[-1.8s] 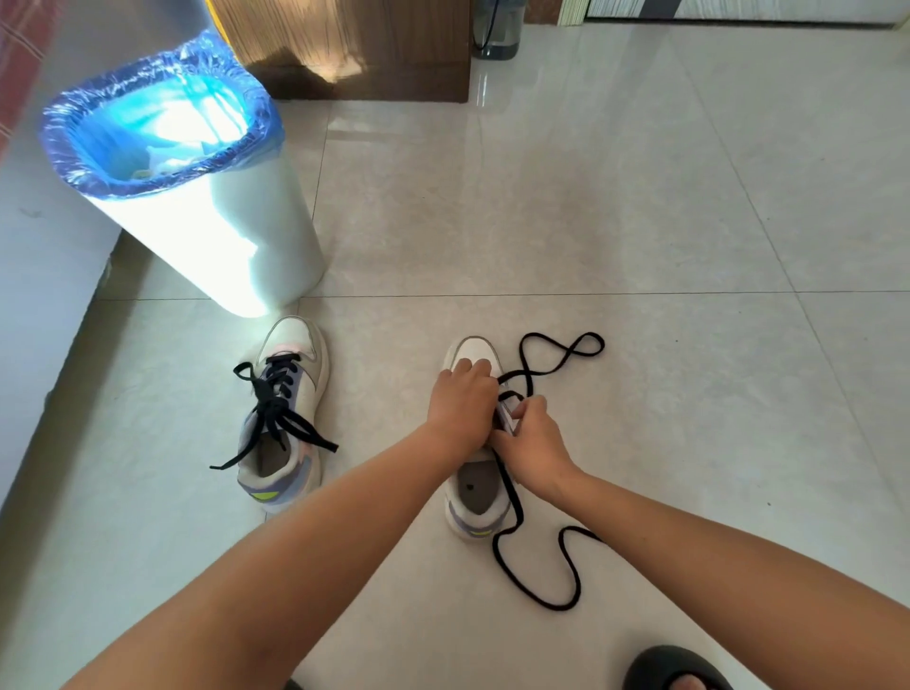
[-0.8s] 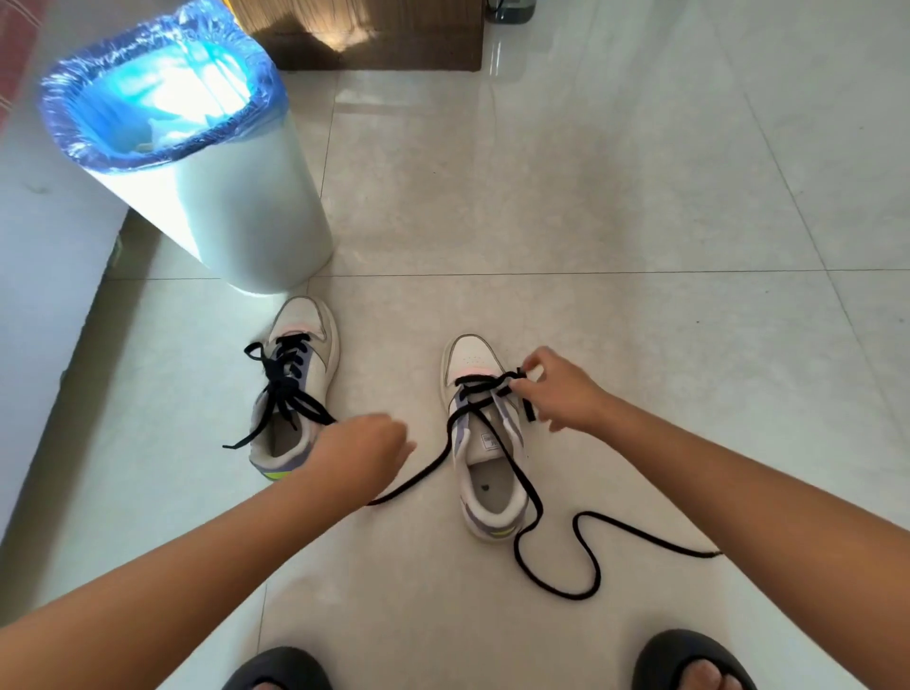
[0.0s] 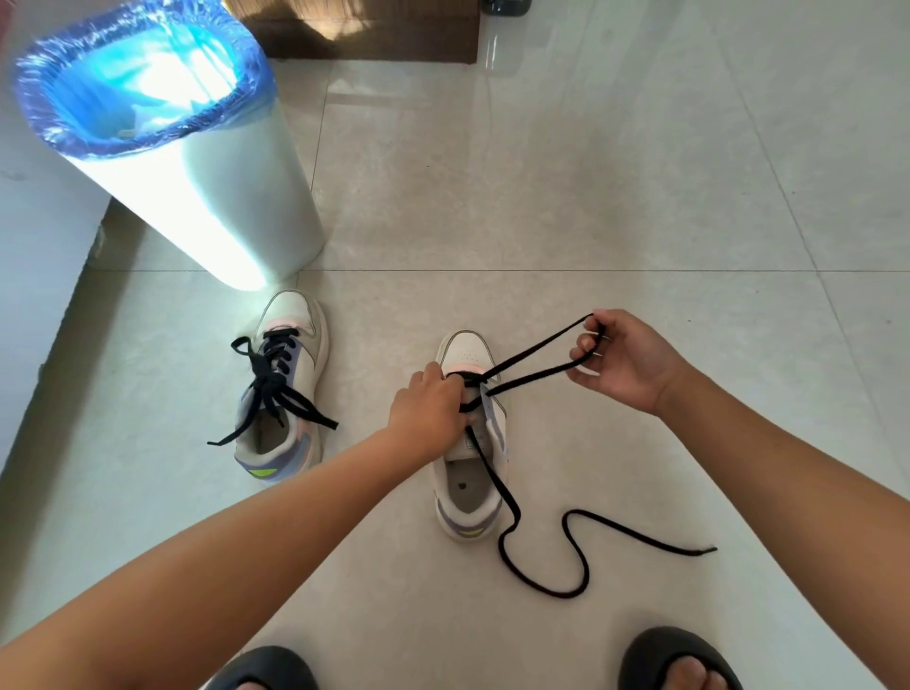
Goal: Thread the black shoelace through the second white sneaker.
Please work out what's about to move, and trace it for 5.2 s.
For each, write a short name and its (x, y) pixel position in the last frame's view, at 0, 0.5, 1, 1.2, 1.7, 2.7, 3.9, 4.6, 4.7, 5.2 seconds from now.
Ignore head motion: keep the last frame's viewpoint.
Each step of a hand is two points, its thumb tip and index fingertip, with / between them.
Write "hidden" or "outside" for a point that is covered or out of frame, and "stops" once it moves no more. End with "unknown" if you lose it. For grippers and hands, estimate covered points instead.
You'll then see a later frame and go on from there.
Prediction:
white sneaker with lavender trim: (469, 438) (464, 441) (482, 433) (489, 442) (487, 455) (505, 457) (502, 459) (515, 458) stops
black shoelace: (486, 391) (480, 391) (495, 404) (489, 417) (488, 435) (515, 416) (514, 414) (520, 409) (519, 411) (513, 405)
left hand: (469, 403)/(455, 393) (455, 391)/(449, 418) (482, 408)/(480, 427) (444, 465)/(425, 494) (408, 480)/(385, 480) (497, 432)/(486, 412) (483, 428)/(472, 428) (498, 444)/(504, 439) (497, 437)/(503, 438) (499, 410)/(495, 423)
right hand: (588, 315)/(593, 329) (560, 341)/(559, 345) (502, 426)/(517, 426) (521, 430)/(530, 429) (512, 396)/(507, 364) (535, 409)/(530, 408) (530, 408)/(526, 393) (522, 424)/(518, 408) (522, 422)/(515, 410) (514, 411)/(524, 426)

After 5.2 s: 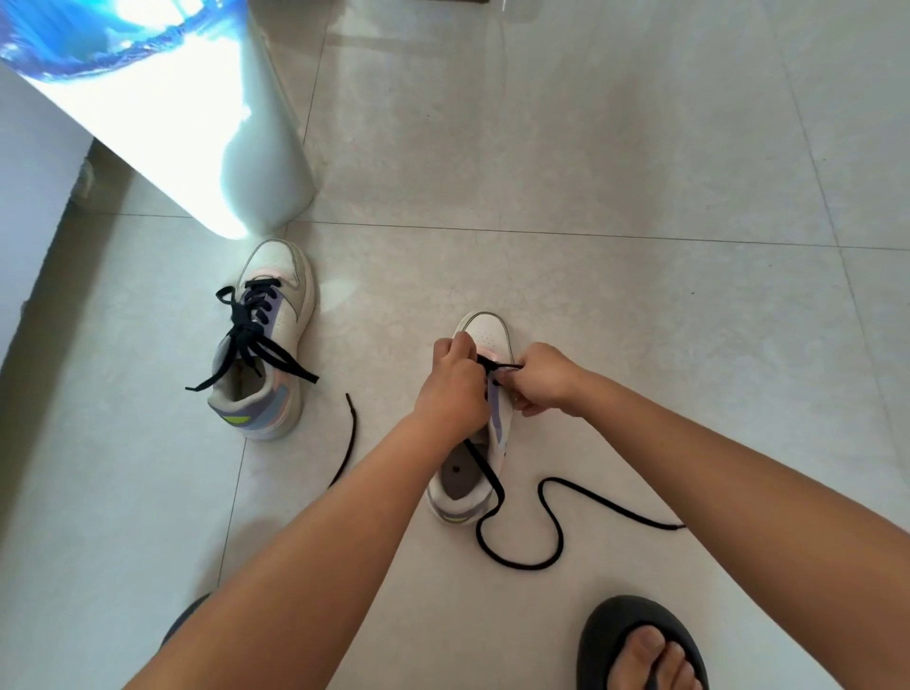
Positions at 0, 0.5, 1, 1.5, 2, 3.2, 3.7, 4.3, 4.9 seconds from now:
black shoelace: (495, 368) (501, 379) (494, 399) (492, 405) (483, 382) (471, 372) (514, 366) (493, 374) (495, 371)
left hand: (480, 373)/(477, 386) (485, 388)/(475, 410) (480, 388)/(471, 406) (430, 447)/(414, 474) (374, 365)/(366, 397) (421, 324)/(431, 355) (296, 334)/(298, 362) (395, 439)/(410, 448) (471, 376)/(460, 376)
right hand: (496, 375)/(504, 390) (506, 391)/(528, 382) (524, 414)/(561, 385) (532, 408)/(542, 411) (527, 404)/(535, 403) (413, 323)/(423, 345) (603, 277)/(612, 280) (398, 304)/(399, 303) (509, 388)/(504, 391)

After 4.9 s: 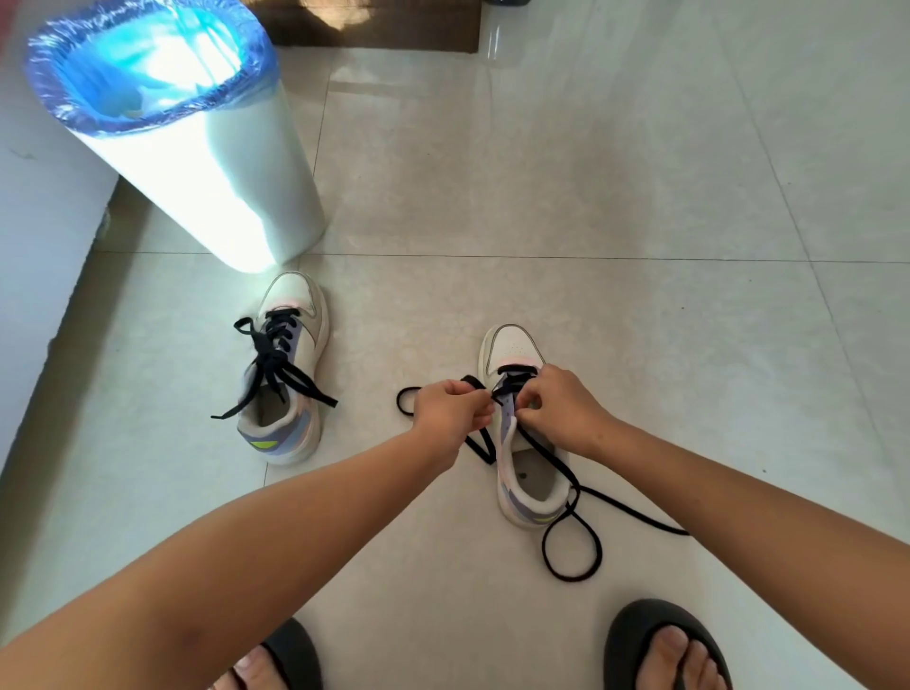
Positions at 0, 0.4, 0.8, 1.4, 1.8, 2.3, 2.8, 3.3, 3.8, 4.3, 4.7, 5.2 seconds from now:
white sneaker with lavender trim: (519, 427) (518, 427) (517, 427) (518, 427) (516, 432) (516, 434) (515, 434) (524, 421) (488, 401) stops
black shoelace: (509, 387) (506, 386) (505, 386) (508, 385) (507, 386) (503, 390) (500, 396) (521, 401) (483, 396) (477, 369) stops
left hand: (485, 393)/(476, 393) (494, 390)/(484, 388) (492, 390)/(484, 389) (494, 391)/(489, 394) (500, 392)/(499, 402) (492, 402)/(494, 409) (515, 463)/(495, 420) (480, 458)/(474, 454) (464, 424)/(455, 432) (417, 334)/(438, 352) (395, 300)/(393, 301) (400, 320)/(405, 310)
right hand: (522, 403)/(517, 406) (513, 407)/(511, 405) (509, 407)/(510, 406) (508, 406)/(509, 408) (513, 406)/(506, 408) (509, 412)/(507, 414) (513, 405)/(511, 407) (552, 438)/(531, 438) (529, 531)/(531, 521) (479, 385)/(489, 387) (494, 382)/(496, 381) (495, 383)/(498, 384)

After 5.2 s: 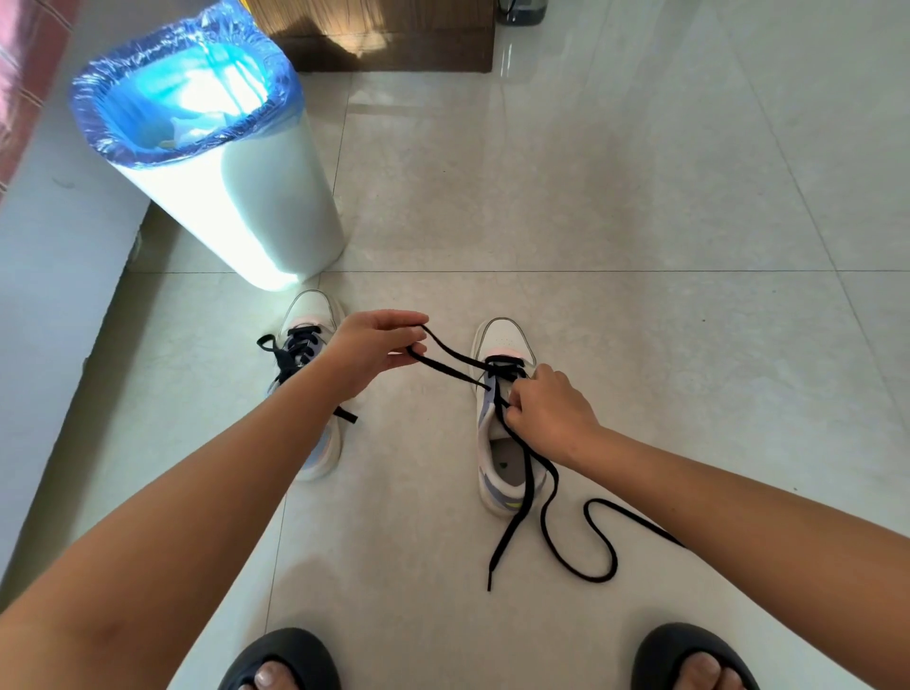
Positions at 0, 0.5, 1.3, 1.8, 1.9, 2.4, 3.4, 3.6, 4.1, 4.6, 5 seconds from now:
white sneaker with lavender trim: (503, 418) (500, 421) (503, 419) (489, 409) (487, 409) (488, 409) (492, 411) (495, 408) (494, 412) stops
black shoelace: (495, 386) (487, 385) (491, 402) (485, 404) (481, 399) (482, 409) (485, 426) (484, 401) (488, 407) (493, 409) (492, 421)
left hand: (419, 337)/(424, 326) (381, 338)/(389, 327) (472, 427)/(468, 427) (465, 414)/(457, 419) (468, 413)/(455, 420) (460, 420)/(459, 430) (466, 373)/(469, 373) (470, 364)/(473, 382) (471, 375)/(470, 388) (470, 384)/(478, 385) (467, 397)/(461, 392)
right hand: (514, 399)/(517, 399) (510, 401)/(514, 395) (554, 464)/(531, 454) (516, 424)/(519, 416) (491, 394)/(500, 384) (512, 446)/(507, 449) (481, 460)/(499, 470) (482, 452)/(496, 457) (507, 402)/(515, 400) (482, 383)/(477, 386) (485, 387)/(486, 387)

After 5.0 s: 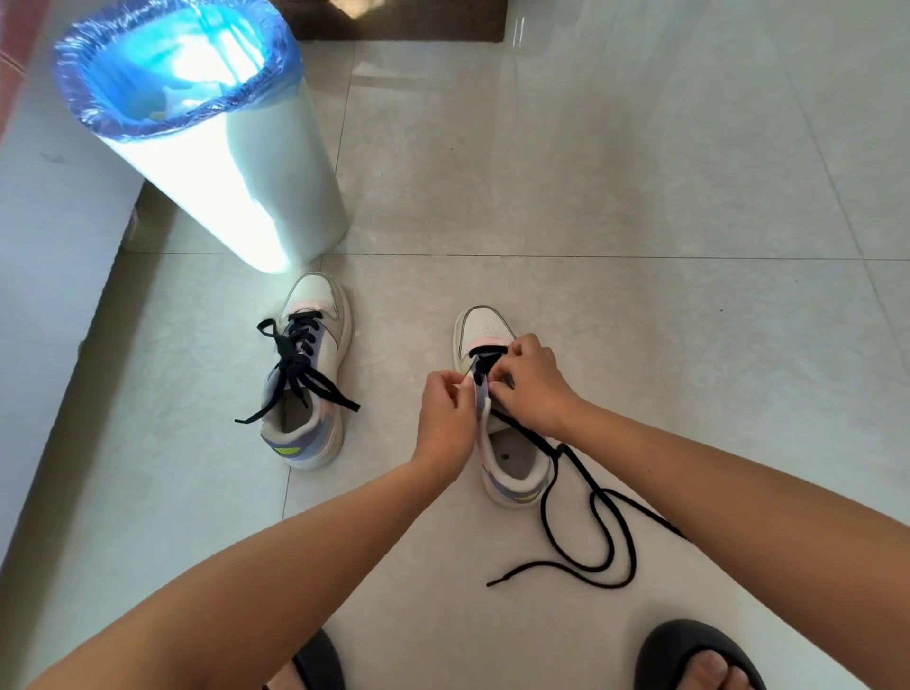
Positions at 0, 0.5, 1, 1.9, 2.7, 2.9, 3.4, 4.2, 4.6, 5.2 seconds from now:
white sneaker with lavender trim: (496, 405) (492, 401) (490, 399) (497, 421) (456, 408) (434, 395) (436, 391) (439, 395) (436, 396) (448, 401)
black shoelace: (499, 413) (491, 374) (487, 424) (508, 387) (474, 370) (458, 357) (458, 363) (453, 360) (439, 354) (460, 356)
left hand: (474, 387)/(468, 382) (473, 425)/(464, 420) (467, 429)/(477, 402) (467, 456)/(484, 435) (411, 408)/(411, 398) (392, 391)/(387, 389) (395, 397)/(395, 395) (429, 361)/(436, 369) (431, 362)/(438, 362) (458, 365)/(463, 365)
right hand: (492, 377)/(493, 377) (498, 443)/(512, 434) (496, 420)/(497, 419) (601, 370)/(606, 377) (816, 333)/(815, 332) (851, 350)/(859, 348) (770, 459)/(752, 464) (465, 357)/(476, 334) (456, 359)/(460, 337) (466, 373)/(474, 350)

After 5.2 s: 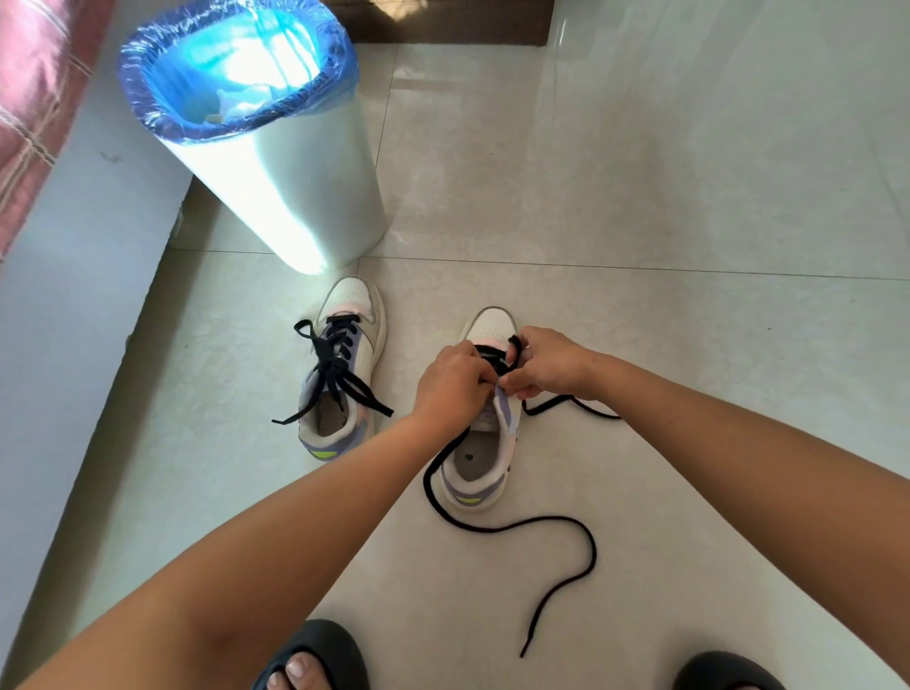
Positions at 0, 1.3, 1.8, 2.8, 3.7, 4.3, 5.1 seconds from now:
white sneaker with lavender trim: (483, 411) (538, 441) (542, 441) (528, 438) (541, 439) (557, 434) (560, 435)
black shoelace: (498, 366) (530, 420) (558, 407) (539, 400) (537, 410) (544, 414) (580, 395)
left hand: (495, 375)/(499, 374) (419, 483)/(413, 476) (529, 416)/(522, 409) (525, 406)/(514, 423) (523, 409)/(518, 432) (437, 497)/(416, 505) (573, 401)/(551, 408)
right hand: (504, 384)/(513, 361) (582, 413)/(597, 429) (626, 352)/(627, 354) (666, 343)/(658, 350) (561, 433)/(583, 438) (587, 410)/(602, 426) (626, 372)/(629, 363)

